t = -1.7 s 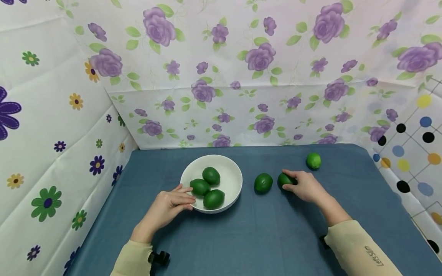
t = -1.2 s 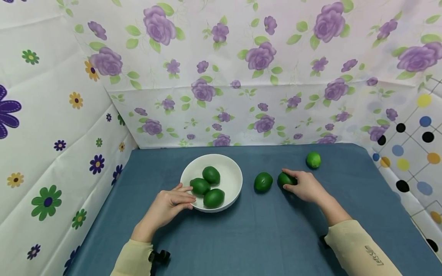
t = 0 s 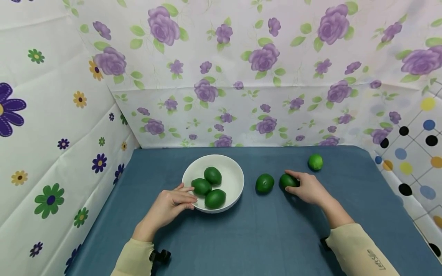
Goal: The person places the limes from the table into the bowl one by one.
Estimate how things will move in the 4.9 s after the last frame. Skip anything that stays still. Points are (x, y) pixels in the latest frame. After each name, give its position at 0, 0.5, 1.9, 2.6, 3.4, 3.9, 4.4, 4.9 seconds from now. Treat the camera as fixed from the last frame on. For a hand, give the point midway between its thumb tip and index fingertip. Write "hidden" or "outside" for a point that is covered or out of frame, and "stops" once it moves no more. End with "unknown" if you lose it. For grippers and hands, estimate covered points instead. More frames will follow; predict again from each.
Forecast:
dark green lime: (289, 182) (288, 181) (288, 182) (289, 181) (289, 181) (289, 177) (287, 175) (282, 174)
right hand: (280, 178) (280, 178) (280, 178) (281, 178) (281, 177) (281, 172) (279, 171) (274, 170)

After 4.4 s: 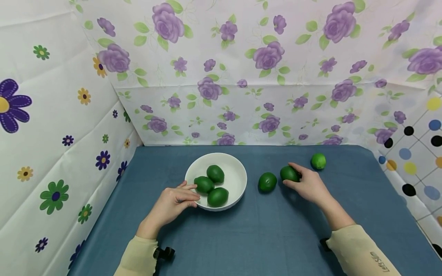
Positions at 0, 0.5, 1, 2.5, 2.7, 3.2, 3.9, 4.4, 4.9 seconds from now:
dark green lime: (290, 174) (285, 173) (281, 172) (272, 171) (269, 171) (257, 170) (244, 174) (244, 175) (240, 177)
right hand: (282, 170) (277, 169) (274, 168) (264, 166) (262, 167) (249, 167) (237, 170) (236, 172) (233, 173)

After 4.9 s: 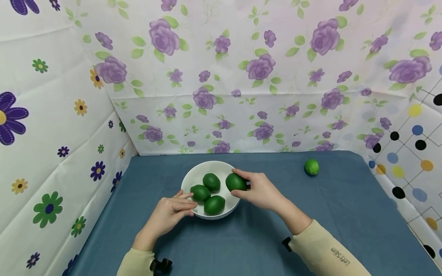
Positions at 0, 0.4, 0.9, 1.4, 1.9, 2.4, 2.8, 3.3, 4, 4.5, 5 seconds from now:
dark green lime: (236, 183) (235, 184) (234, 184) (230, 185) (227, 186) (226, 187) (226, 188) stops
right hand: (229, 179) (228, 180) (226, 181) (222, 183) (220, 184) (220, 186) stops

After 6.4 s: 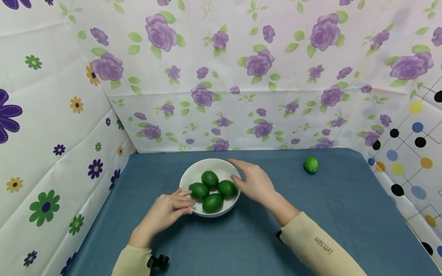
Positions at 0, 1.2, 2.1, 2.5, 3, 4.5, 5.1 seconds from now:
right hand: (227, 167) (241, 171) (253, 175) (254, 178) (254, 181) stops

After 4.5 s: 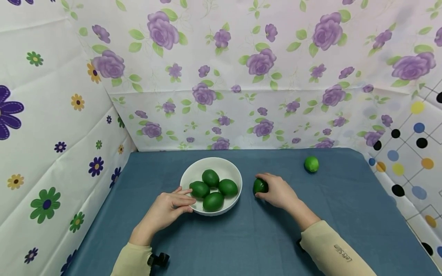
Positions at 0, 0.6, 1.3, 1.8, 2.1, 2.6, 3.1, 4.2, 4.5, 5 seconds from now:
dark green lime: (261, 186) (261, 186) (259, 181) (259, 178) (257, 176) (257, 175) (251, 173) (224, 182) (221, 183) (218, 184)
right hand: (252, 183) (252, 182) (250, 176) (249, 174) (248, 172) (247, 171) (241, 170) (214, 180) (212, 181) (210, 181)

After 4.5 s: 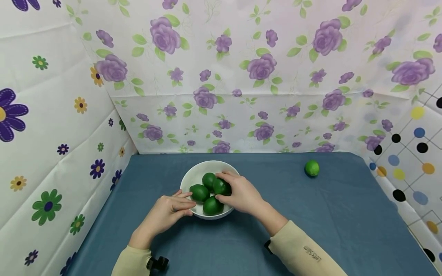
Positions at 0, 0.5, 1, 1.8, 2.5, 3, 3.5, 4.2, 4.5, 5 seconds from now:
right hand: (213, 184) (210, 184) (207, 184) (205, 186) (207, 186) (207, 186) (207, 185) (210, 182) (213, 181) (224, 179)

